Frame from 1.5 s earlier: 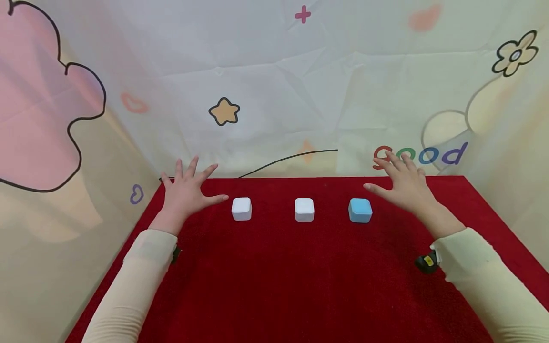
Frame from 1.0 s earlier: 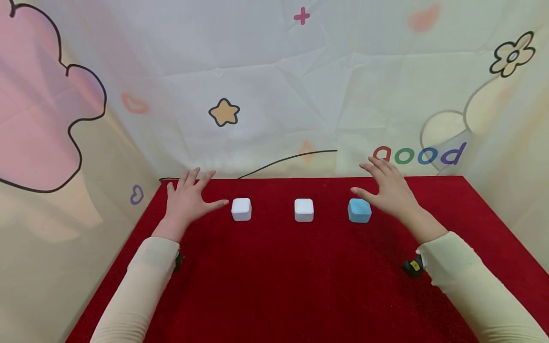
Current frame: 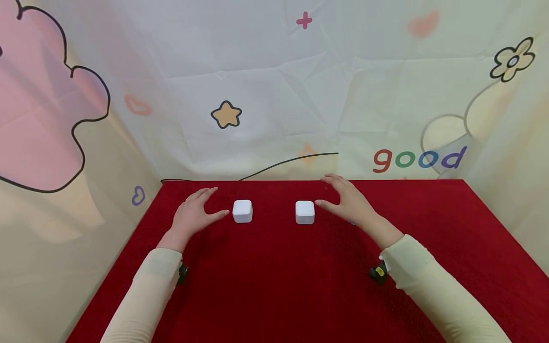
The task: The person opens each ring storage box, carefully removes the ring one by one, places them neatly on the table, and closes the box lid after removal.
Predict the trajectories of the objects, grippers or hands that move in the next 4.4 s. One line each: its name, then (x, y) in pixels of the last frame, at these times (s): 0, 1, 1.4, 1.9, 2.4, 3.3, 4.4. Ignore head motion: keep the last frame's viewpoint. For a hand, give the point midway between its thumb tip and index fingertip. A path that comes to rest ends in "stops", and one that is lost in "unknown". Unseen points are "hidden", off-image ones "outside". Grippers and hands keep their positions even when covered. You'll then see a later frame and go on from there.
left hand: (227, 198) (231, 202) (234, 204) (237, 205) (239, 207) stops
right hand: (320, 189) (288, 196) (280, 197) (273, 199) (264, 202) (258, 207) (252, 205)

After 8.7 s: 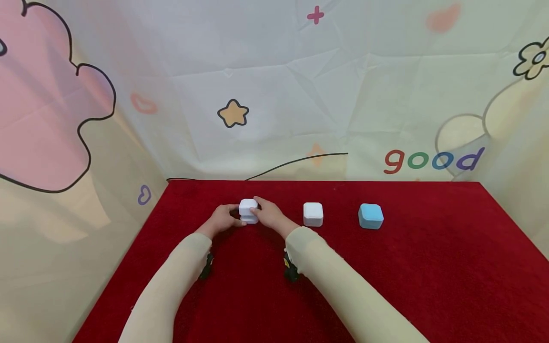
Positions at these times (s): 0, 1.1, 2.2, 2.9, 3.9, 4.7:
right hand: (257, 201) (258, 199) (259, 196) (258, 194) (259, 194) (266, 192)

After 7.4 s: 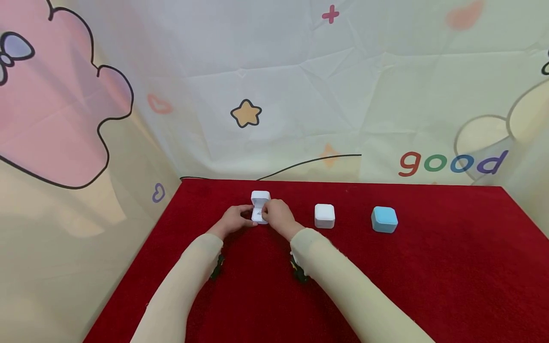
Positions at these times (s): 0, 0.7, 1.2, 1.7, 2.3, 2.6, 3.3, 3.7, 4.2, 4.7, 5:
small gold ring: (260, 213) (260, 213) (260, 213) (260, 212) (261, 212) (262, 211) (262, 209) (262, 206) (261, 201) (260, 197) (259, 195)
right hand: (268, 213) (267, 211) (267, 211) (268, 211) (268, 210) (268, 208) (269, 205) (269, 204) (269, 199) (268, 195) (267, 193)

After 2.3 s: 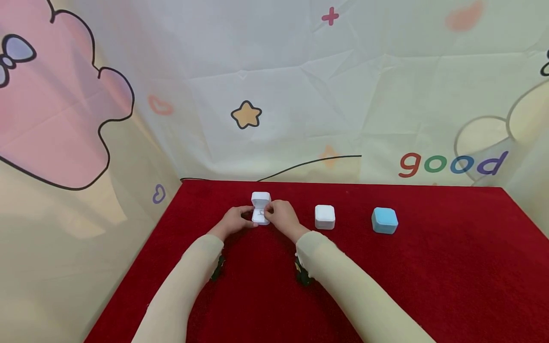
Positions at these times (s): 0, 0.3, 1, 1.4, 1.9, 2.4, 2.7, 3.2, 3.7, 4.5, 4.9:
small gold ring: (262, 213) (262, 212) (262, 210) (262, 207) (261, 202) (260, 198) (260, 196) (257, 197) (255, 201) (250, 213) (249, 219)
right hand: (268, 211) (268, 209) (269, 206) (269, 205) (270, 200) (268, 196) (267, 194) (265, 196) (262, 199) (259, 211) (259, 218)

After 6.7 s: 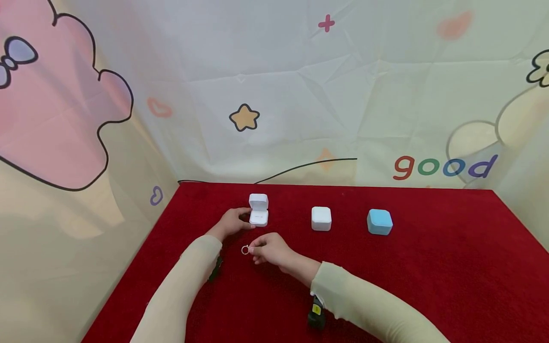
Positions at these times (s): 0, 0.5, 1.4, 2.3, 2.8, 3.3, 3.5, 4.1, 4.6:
small gold ring: (245, 250) (247, 255) (247, 261) stops

